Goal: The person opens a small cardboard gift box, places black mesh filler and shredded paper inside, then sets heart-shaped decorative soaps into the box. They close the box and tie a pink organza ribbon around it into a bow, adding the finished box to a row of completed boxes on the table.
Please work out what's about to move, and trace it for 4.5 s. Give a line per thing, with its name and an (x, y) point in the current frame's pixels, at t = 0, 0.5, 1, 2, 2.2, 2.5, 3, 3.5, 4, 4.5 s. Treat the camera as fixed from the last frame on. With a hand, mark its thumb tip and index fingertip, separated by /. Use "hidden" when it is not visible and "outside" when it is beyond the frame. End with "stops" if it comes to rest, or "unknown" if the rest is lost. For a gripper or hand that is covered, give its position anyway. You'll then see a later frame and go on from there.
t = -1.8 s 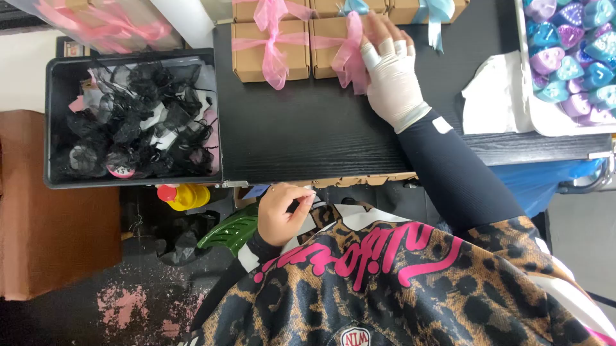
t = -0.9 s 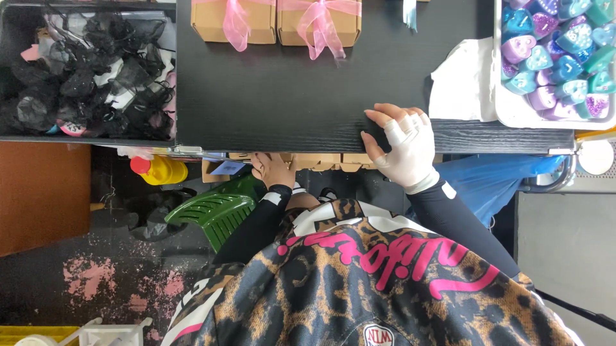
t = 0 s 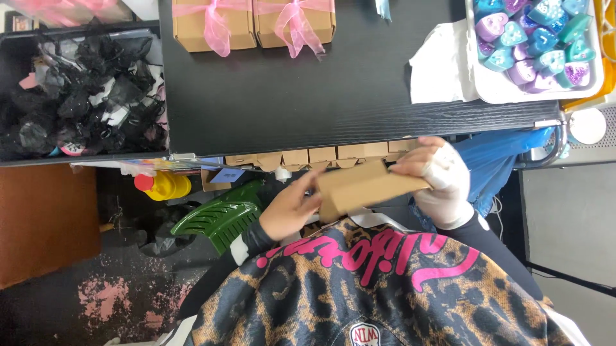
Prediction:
small cardboard box with hinged lid: (366, 187) (348, 154) (325, 88) (312, 84) stops
blue plastic bag: (491, 168) (491, 168) (474, 175) (466, 161) (450, 163) (444, 155) (441, 154) (447, 152) stops
bunch of black and white shredded paper: hidden hidden hidden (541, 175) (541, 175) (541, 175) (541, 175) (459, 157) (471, 151) (455, 154)
left hand: (324, 195)/(324, 165) (327, 183)/(318, 144) (329, 129)/(294, 74) (383, 184)/(390, 183) (391, 199)/(397, 195) (381, 183)/(371, 175) (374, 170)/(376, 156) (362, 164)/(368, 148) (359, 161)/(368, 144) (368, 179)/(367, 160)
right hand: (396, 173)/(396, 168) (409, 137)/(428, 98) (439, 176)/(485, 175) (433, 180)/(425, 177) (415, 165)/(403, 162) (396, 169)/(394, 148) (404, 180)/(402, 174) (433, 160)/(428, 158) (410, 164)/(413, 153) (400, 163)/(403, 148)

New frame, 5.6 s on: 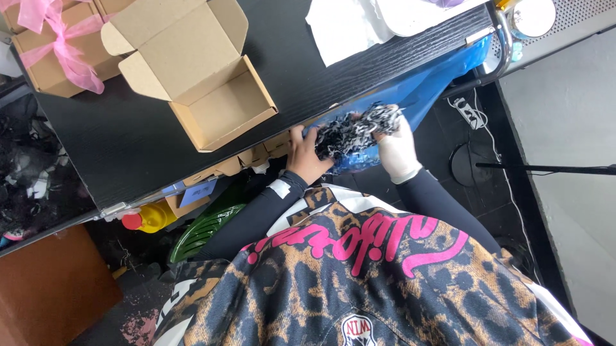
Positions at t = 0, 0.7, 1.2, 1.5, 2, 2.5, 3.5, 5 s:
blue plastic bag: (409, 98) (397, 104) (396, 103) (392, 100) (383, 111) (395, 108) (407, 98) (394, 167)
bunch of black and white shredded paper: (358, 131) (324, 147) (342, 138) (358, 133) (414, 123) (330, 140) (356, 167) hidden
left hand: (331, 159)/(316, 129) (328, 150)/(320, 134) (323, 154)/(319, 138) (322, 152)/(316, 135) (321, 152)/(313, 136) (316, 147)/(312, 123) (332, 155)/(338, 140) (229, 148)/(181, 110)
right hand: (371, 124)/(373, 113) (334, 156)/(334, 136) (377, 136)/(374, 126) (384, 135)/(385, 116) (442, 118)/(421, 115) (339, 152)/(327, 141) (397, 146)/(385, 128) (271, 206)/(265, 163)

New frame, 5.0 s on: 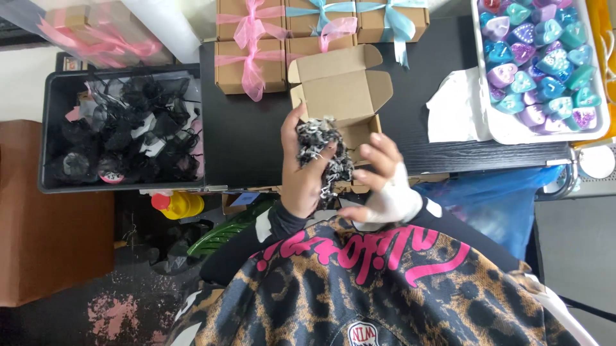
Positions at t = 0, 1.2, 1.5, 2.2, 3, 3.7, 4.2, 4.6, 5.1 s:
bunch of black and white shredded paper: (322, 152) (274, 140) (265, 144) (315, 144) (320, 155) (323, 164) (331, 163) (337, 162) (344, 160)
left hand: (333, 145)/(307, 107) (257, 113)/(266, 109) (251, 118)/(258, 115) (306, 127)/(316, 113) (304, 139)/(331, 136) (315, 138)/(344, 114) (332, 152)/(357, 147) (299, 128)/(340, 100) (317, 138)/(358, 147)
right hand: (343, 204)/(359, 165) (340, 184)/(342, 156) (340, 174)/(342, 165) (341, 159)/(350, 150) (316, 169)/(303, 143) (332, 169)/(316, 140) (331, 182)/(320, 153) (324, 212)/(323, 182) (338, 188)/(333, 161)

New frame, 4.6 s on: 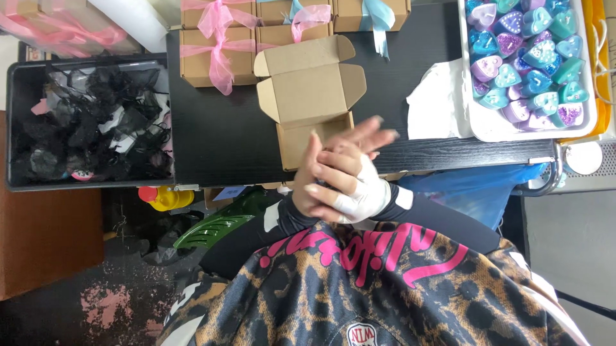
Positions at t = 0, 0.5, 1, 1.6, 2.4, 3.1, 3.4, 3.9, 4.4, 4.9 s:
small cardboard box with hinged lid: (313, 117) (313, 117) (313, 117) (313, 117) (329, 127) (335, 127) (336, 125) (343, 127) stops
bunch of black and white shredded paper: (330, 164) (338, 163) (334, 152) (324, 151) (330, 154) (337, 155) (336, 146) (341, 154) (336, 152) (340, 155)
left hand: (289, 133)/(332, 103) (308, 142)/(352, 151) (352, 156)/(344, 137) (314, 195)/(298, 171) (324, 201)/(314, 172) (327, 191)/(312, 158) (339, 203)/(336, 164) (333, 208)/(332, 169) (333, 198)/(322, 170) (336, 189)/(318, 157)
right hand: (316, 219)/(315, 188) (332, 190)/(326, 163) (353, 172)/(358, 168) (364, 189)/(368, 164) (357, 205)/(360, 164) (348, 188)/(362, 142) (352, 203)/(352, 160) (358, 197)/(355, 156) (344, 199)/(352, 160) (357, 195)/(368, 171)

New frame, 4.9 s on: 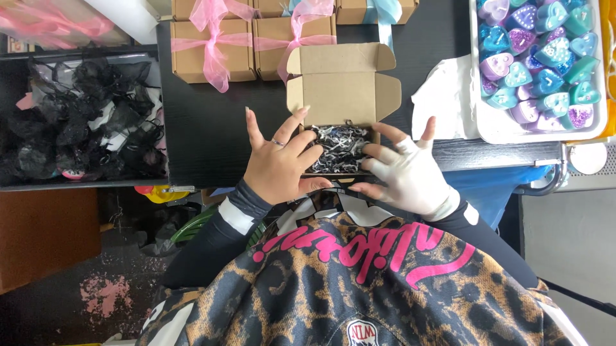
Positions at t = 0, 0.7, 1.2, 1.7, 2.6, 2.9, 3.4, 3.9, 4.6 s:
bunch of black and white shredded paper: (339, 149) (335, 145) (342, 139) (341, 141) (329, 148) (327, 144) (314, 138) (312, 137) (336, 141)
left hand: (334, 185)/(316, 151) (335, 196)/(315, 169) (334, 205)/(336, 160) (334, 191)/(331, 159) (324, 178)/(316, 172) (323, 177)/(322, 167) (328, 171)/(319, 160) (324, 173)/(320, 166) (329, 171)/(311, 168)
right hand: (356, 190)/(367, 166) (351, 200)/(354, 152) (356, 197)/(360, 164) (353, 191)/(359, 162) (333, 179)/(335, 136) (328, 182)/(335, 141) (320, 196)/(323, 149) (316, 188)/(317, 147) (356, 174)/(366, 160)

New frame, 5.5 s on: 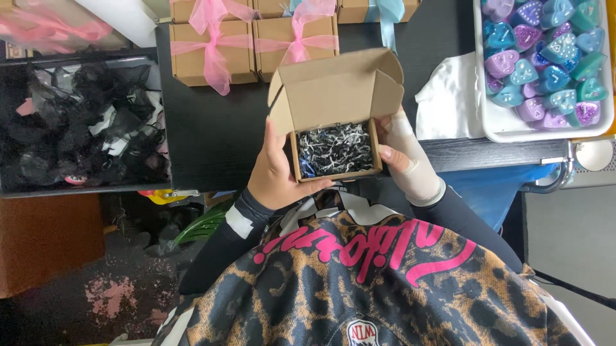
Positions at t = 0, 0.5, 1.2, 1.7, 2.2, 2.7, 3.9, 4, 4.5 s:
small cardboard box with hinged lid: (334, 128) (338, 132) (330, 91) (332, 79) (332, 76) (333, 72) stops
bunch of black and white shredded paper: (334, 150) (337, 153) (333, 115) (335, 102) (336, 96) stops
light teal dotted heart soap: (558, 101) (558, 101) (558, 101) (558, 101) (558, 101) (564, 99) (353, 180) (344, 175) (339, 177)
left hand: (332, 184)/(265, 117) (330, 186)/(295, 130) (324, 150)/(284, 74) (325, 137)/(294, 67) (324, 133)/(294, 68) (332, 144)/(284, 79) (340, 151)/(370, 171) (332, 149)/(359, 164) (325, 148)/(353, 162)
right hand: (383, 150)/(380, 82) (379, 155)/(375, 109) (529, 118)/(583, 95) (529, 115)/(569, 91) (527, 109)/(586, 111) (534, 116)/(568, 106) (373, 202)/(370, 160) (417, 155)/(434, 129) (502, 118)/(534, 103)

